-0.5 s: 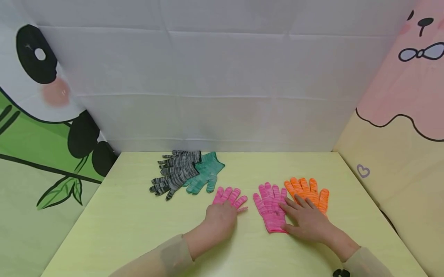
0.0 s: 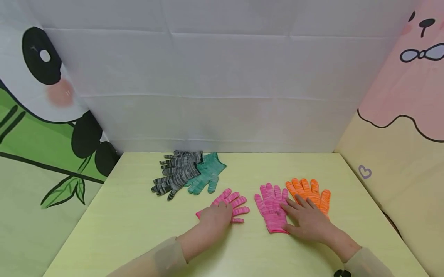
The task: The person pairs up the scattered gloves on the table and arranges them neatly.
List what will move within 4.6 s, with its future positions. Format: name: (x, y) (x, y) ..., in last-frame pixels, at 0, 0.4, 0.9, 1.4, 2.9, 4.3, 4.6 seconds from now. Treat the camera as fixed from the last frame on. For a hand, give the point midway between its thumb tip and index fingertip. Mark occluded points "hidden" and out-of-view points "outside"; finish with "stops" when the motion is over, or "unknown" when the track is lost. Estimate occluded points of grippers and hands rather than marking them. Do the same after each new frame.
pink knit glove: (229, 206) (224, 201) (220, 197) (233, 206) (237, 208) stops

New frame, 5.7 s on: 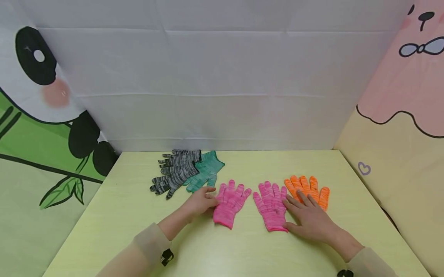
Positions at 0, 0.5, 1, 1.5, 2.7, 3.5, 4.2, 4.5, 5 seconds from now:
pink knit glove: (230, 204) (227, 204) (229, 200) (241, 192) (275, 201) (275, 204) (271, 204) (272, 203) (268, 203)
left hand: (213, 196) (217, 199) (219, 197) (231, 189) (265, 196) (264, 198) (245, 182) (260, 218) (262, 235)
right hand: (276, 211) (276, 211) (275, 210) (284, 206) (298, 210) (296, 210) (291, 213) (289, 210) (283, 194)

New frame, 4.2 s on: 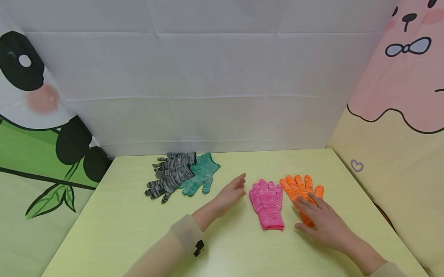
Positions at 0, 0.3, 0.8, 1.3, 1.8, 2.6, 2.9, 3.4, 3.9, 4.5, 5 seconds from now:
left hand: (241, 183) (257, 218) (259, 235) unknown
right hand: (287, 212) (285, 210) (279, 194) (268, 186) (270, 186) (271, 186) (265, 182) (262, 186) (263, 182) (257, 179) (254, 183)

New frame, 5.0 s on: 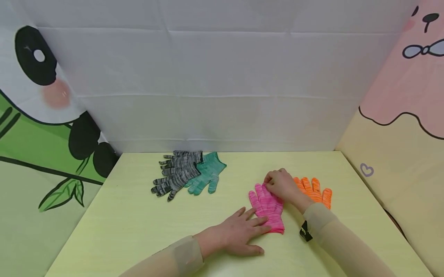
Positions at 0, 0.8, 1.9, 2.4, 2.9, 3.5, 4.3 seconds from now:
right hand: (260, 184) (252, 182) (266, 179) (272, 213) (270, 217) stops

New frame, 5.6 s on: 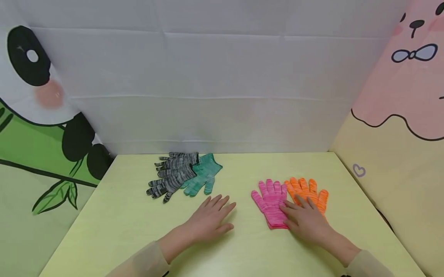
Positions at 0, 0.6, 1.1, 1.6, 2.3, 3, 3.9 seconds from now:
left hand: (228, 213) (210, 212) (198, 206) (190, 205) (185, 209) (185, 209) (189, 208)
right hand: (275, 213) (281, 202) (274, 192) (239, 176) (201, 167) (197, 166) (203, 169)

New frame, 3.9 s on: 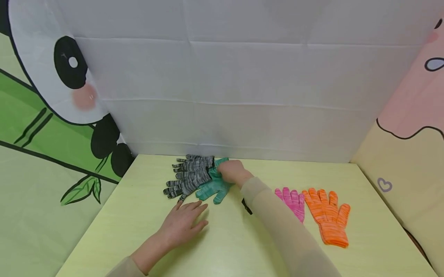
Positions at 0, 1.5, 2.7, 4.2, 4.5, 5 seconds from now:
teal knit glove: (216, 184) (243, 182) (242, 209) (246, 218) stops
left hand: (202, 212) (205, 211) (208, 214) (210, 181) (213, 174) (227, 171)
right hand: (218, 174) (249, 178) (243, 211) (247, 222) stops

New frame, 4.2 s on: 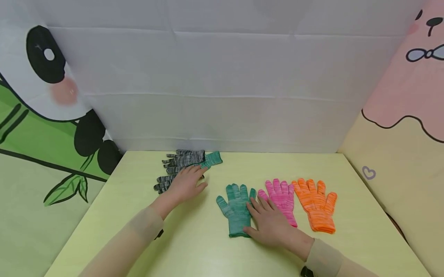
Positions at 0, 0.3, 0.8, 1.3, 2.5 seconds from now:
teal knit glove: (212, 159) (212, 159) (212, 156) (212, 158) (196, 147)
left hand: (201, 176) (204, 169) (218, 165) (217, 165) (182, 141)

